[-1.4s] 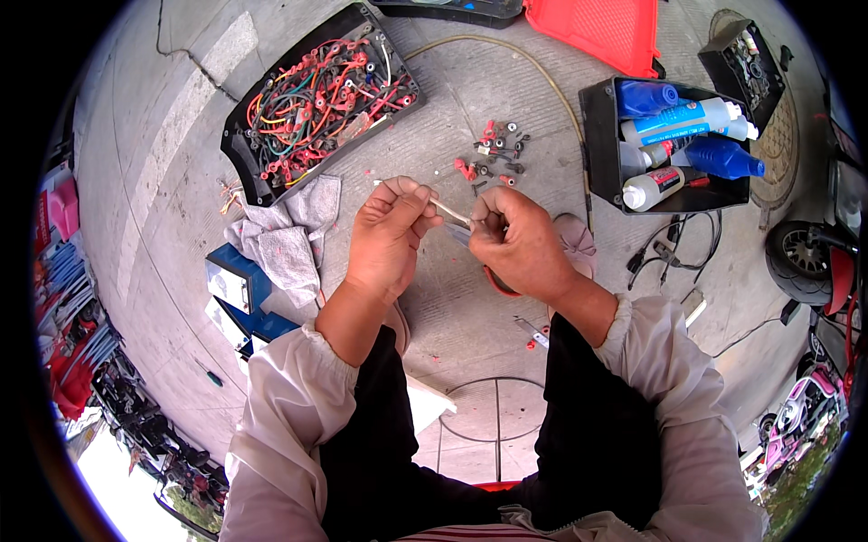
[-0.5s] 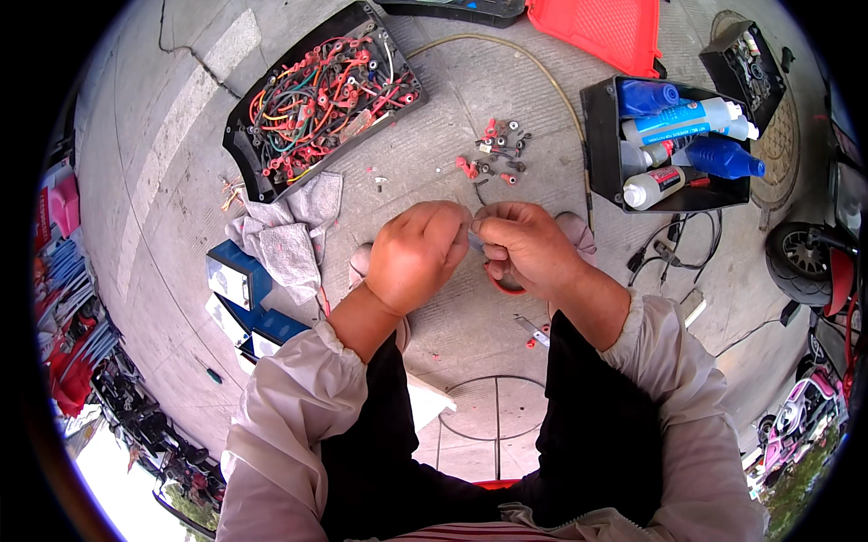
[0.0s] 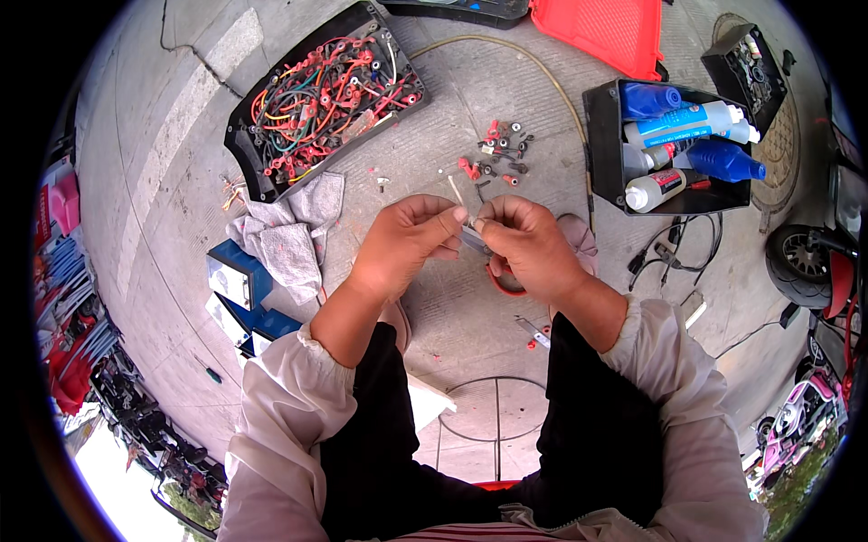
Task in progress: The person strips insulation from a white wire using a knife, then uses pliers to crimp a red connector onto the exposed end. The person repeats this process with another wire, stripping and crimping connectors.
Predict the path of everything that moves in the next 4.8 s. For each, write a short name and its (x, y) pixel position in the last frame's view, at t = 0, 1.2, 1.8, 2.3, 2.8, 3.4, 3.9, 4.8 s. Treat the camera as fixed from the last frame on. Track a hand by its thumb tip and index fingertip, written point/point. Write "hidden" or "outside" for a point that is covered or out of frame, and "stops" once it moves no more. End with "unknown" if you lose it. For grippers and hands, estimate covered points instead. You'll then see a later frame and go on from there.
short white wire: (458, 198) (470, 191) (496, 201) (485, 199) (476, 198) (477, 202) (473, 220) (467, 220)
left hand: (455, 209)/(454, 211) (459, 213)/(467, 213) (474, 223)/(476, 230) (469, 223)/(471, 231) (470, 226)/(470, 233) (471, 230)/(469, 236) (465, 234)/(464, 236) (465, 227)/(464, 220)
right hand: (477, 228)/(479, 232) (478, 224)/(480, 221) (485, 208)/(480, 217) (480, 223)/(476, 220) (488, 217)/(492, 210) (482, 232)/(484, 228) (495, 221)/(482, 200) (476, 228)/(466, 229)

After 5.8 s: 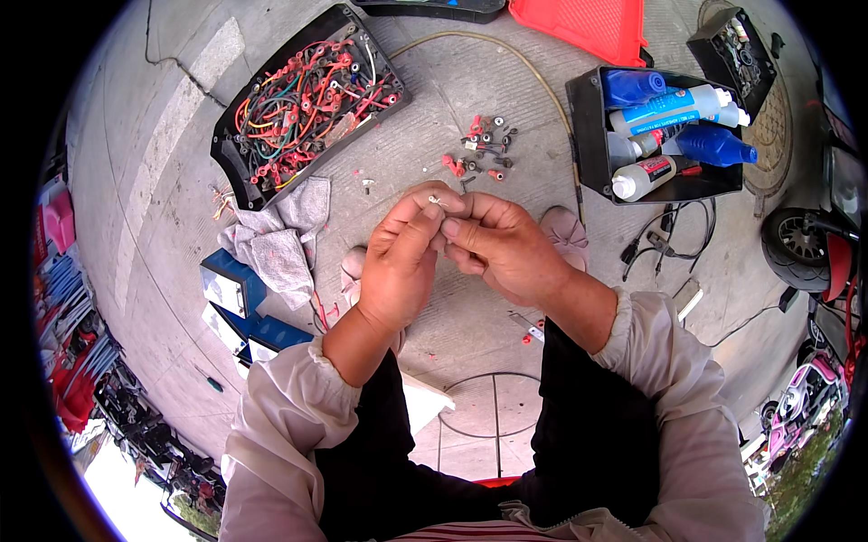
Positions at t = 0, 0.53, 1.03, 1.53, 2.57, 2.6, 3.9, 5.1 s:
short white wire: (437, 202) (438, 213) (448, 223) (459, 217) hidden hidden (365, 194) outside
scissors with red and yellow handles: (477, 254) (477, 254) (477, 254) (477, 254) (477, 254) (477, 254) (481, 248) outside
left hand: (430, 209)/(454, 208) (437, 220)/(452, 219) (446, 234)/(447, 231) (453, 229)/(448, 230) (460, 246)/(455, 217) (459, 249)/(454, 223) (344, 190)/(358, 184) outside
right hand: (450, 223)/(440, 229) (458, 226)/(452, 215) (466, 222)/(463, 213) (472, 217)/(477, 210) (466, 230)/(469, 250) (467, 232)/(471, 253) (504, 262)/(510, 248) outside

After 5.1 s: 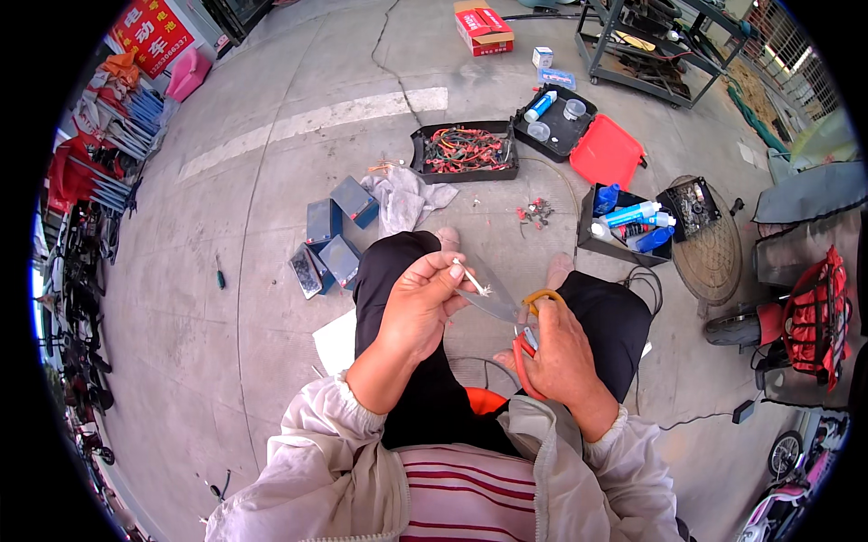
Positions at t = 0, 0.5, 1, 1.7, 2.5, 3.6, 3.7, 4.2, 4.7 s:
short white wire: (471, 276) (461, 289) (458, 289) (455, 290) (453, 286) (450, 287) (454, 282) stops
scissors with red and yellow handles: (519, 318) (498, 325) (499, 328) (494, 327) (493, 327) (489, 322) stops
left hand: (452, 264)/(460, 258) (440, 275)/(450, 274) (436, 281)/(446, 276) (448, 294)/(450, 282) (449, 295)/(447, 283) (453, 291)/(451, 280) (453, 292)/(452, 280) (456, 289)/(454, 279) (458, 290)/(461, 282)
right hand: (501, 355)/(538, 304) (475, 360)/(519, 318) (474, 358)/(520, 329) (472, 361)/(516, 318) (469, 362)/(513, 327) (461, 357)/(508, 328) (460, 356)/(507, 323) (462, 352)/(509, 328) (462, 347)/(507, 324)

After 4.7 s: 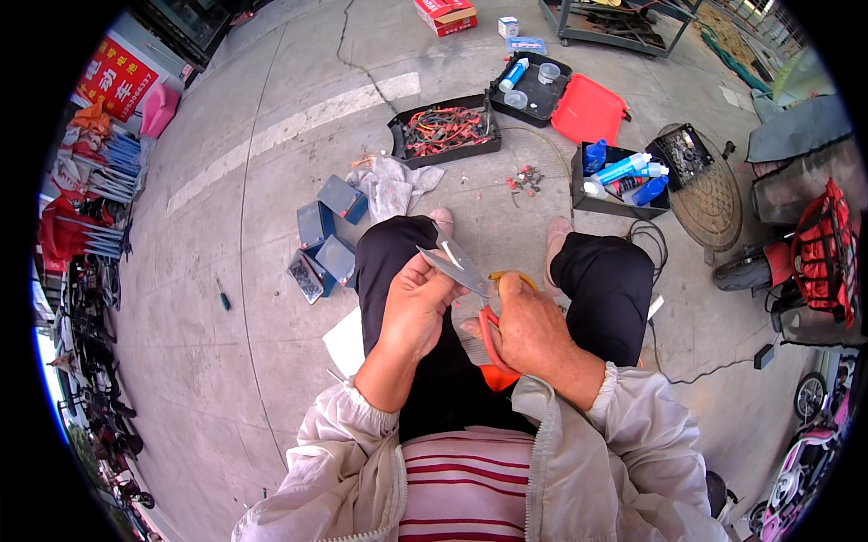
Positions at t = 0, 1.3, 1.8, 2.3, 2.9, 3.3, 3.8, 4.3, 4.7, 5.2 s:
short white wire: (452, 256) (453, 265) (461, 268) (479, 274) (467, 275) (459, 265) (459, 265) (455, 265) (454, 265) (453, 225)
scissors with red and yellow handles: (487, 291) (487, 281) (491, 281) (517, 261) (502, 273) (492, 297) (488, 295) (486, 299) (482, 296) (497, 253)
left hand: (454, 267)/(456, 258) (454, 267)/(455, 260) (457, 264)/(461, 254) (465, 283)/(471, 267) (470, 289)/(472, 283) (460, 278)/(460, 275) (461, 283)/(463, 278) (455, 285)/(454, 283) (459, 283)/(458, 276) (456, 238)/(457, 229)
right hand: (467, 325)/(511, 295) (471, 312)/(506, 294) (474, 308)/(512, 288) (495, 282)/(501, 287) (483, 305)/(506, 282) (471, 331)/(513, 295) (466, 328)/(512, 293) (468, 329)/(507, 303) (462, 327)/(503, 299) (479, 283)/(507, 258)

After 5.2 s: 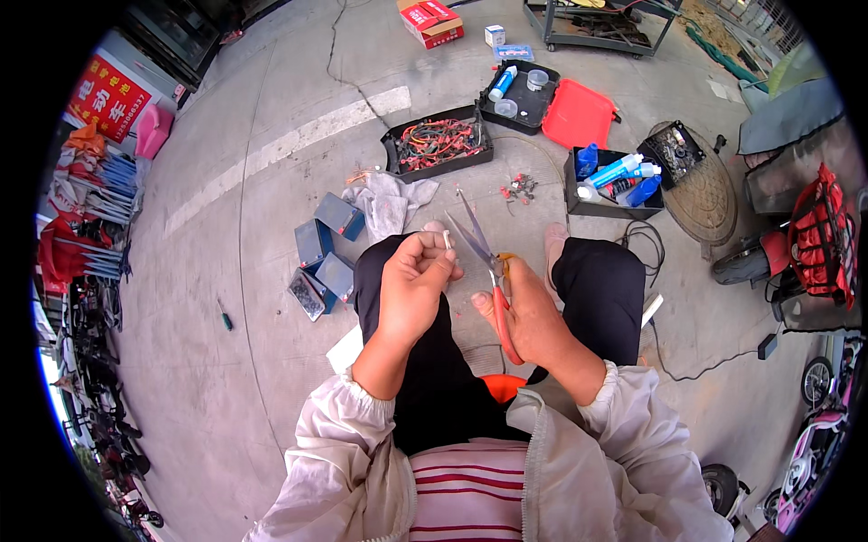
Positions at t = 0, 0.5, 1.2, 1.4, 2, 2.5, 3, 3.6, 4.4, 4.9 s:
short white wire: (448, 243) (472, 100) (491, 90) (492, 91) (493, 92) (496, 86) (490, 87) (493, 83) (473, 76) (474, 76)
scissors with red and yellow handles: (492, 267) (506, 92) (525, 81) (525, 82) (526, 83) (529, 80) (523, 78) (534, 79) (497, 103) (495, 106)
left hand: (451, 255)/(451, 246) (471, 105)/(476, 107) (488, 91)/(495, 95) (489, 92)/(494, 94) (493, 95)/(494, 96) (495, 88)/(498, 89) (485, 90)/(486, 88) (494, 87)/(496, 84) (471, 81)/(476, 83) (473, 85)/(478, 89)
right hand: (476, 297)/(502, 271) (488, 108)/(485, 107) (505, 93)/(502, 100) (507, 94)/(503, 102) (510, 94)/(507, 101) (511, 89)/(506, 99) (505, 89)/(510, 91) (512, 87)/(512, 91) (479, 116)/(515, 106) (476, 121)/(511, 109)

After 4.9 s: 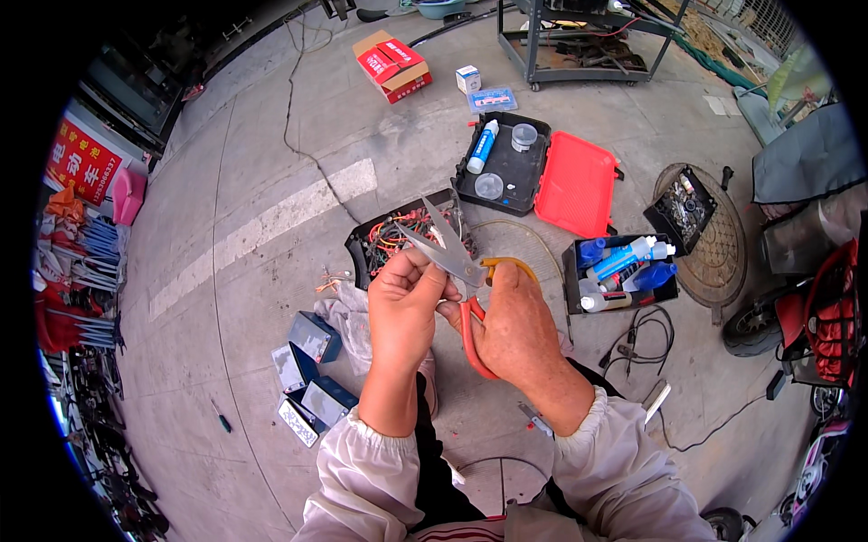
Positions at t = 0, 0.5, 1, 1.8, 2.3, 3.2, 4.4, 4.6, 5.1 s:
short white wire: (438, 241) (431, 246) (434, 246) (426, 247) stops
left hand: (439, 260)/(447, 265) (439, 259)/(421, 230) (440, 262)/(431, 242) (433, 261)/(423, 241) (437, 262)/(425, 245) (433, 261)/(426, 241) (441, 269)/(441, 258) (438, 271)/(439, 257) (432, 269)/(433, 255)
right hand: (449, 313)/(499, 278) (445, 316)/(497, 287) (451, 318)/(500, 283) (444, 321)/(494, 290) (446, 320)/(495, 292) (452, 305)/(501, 286) (449, 313)/(499, 286) (449, 314)/(498, 289) (451, 311)/(500, 296)

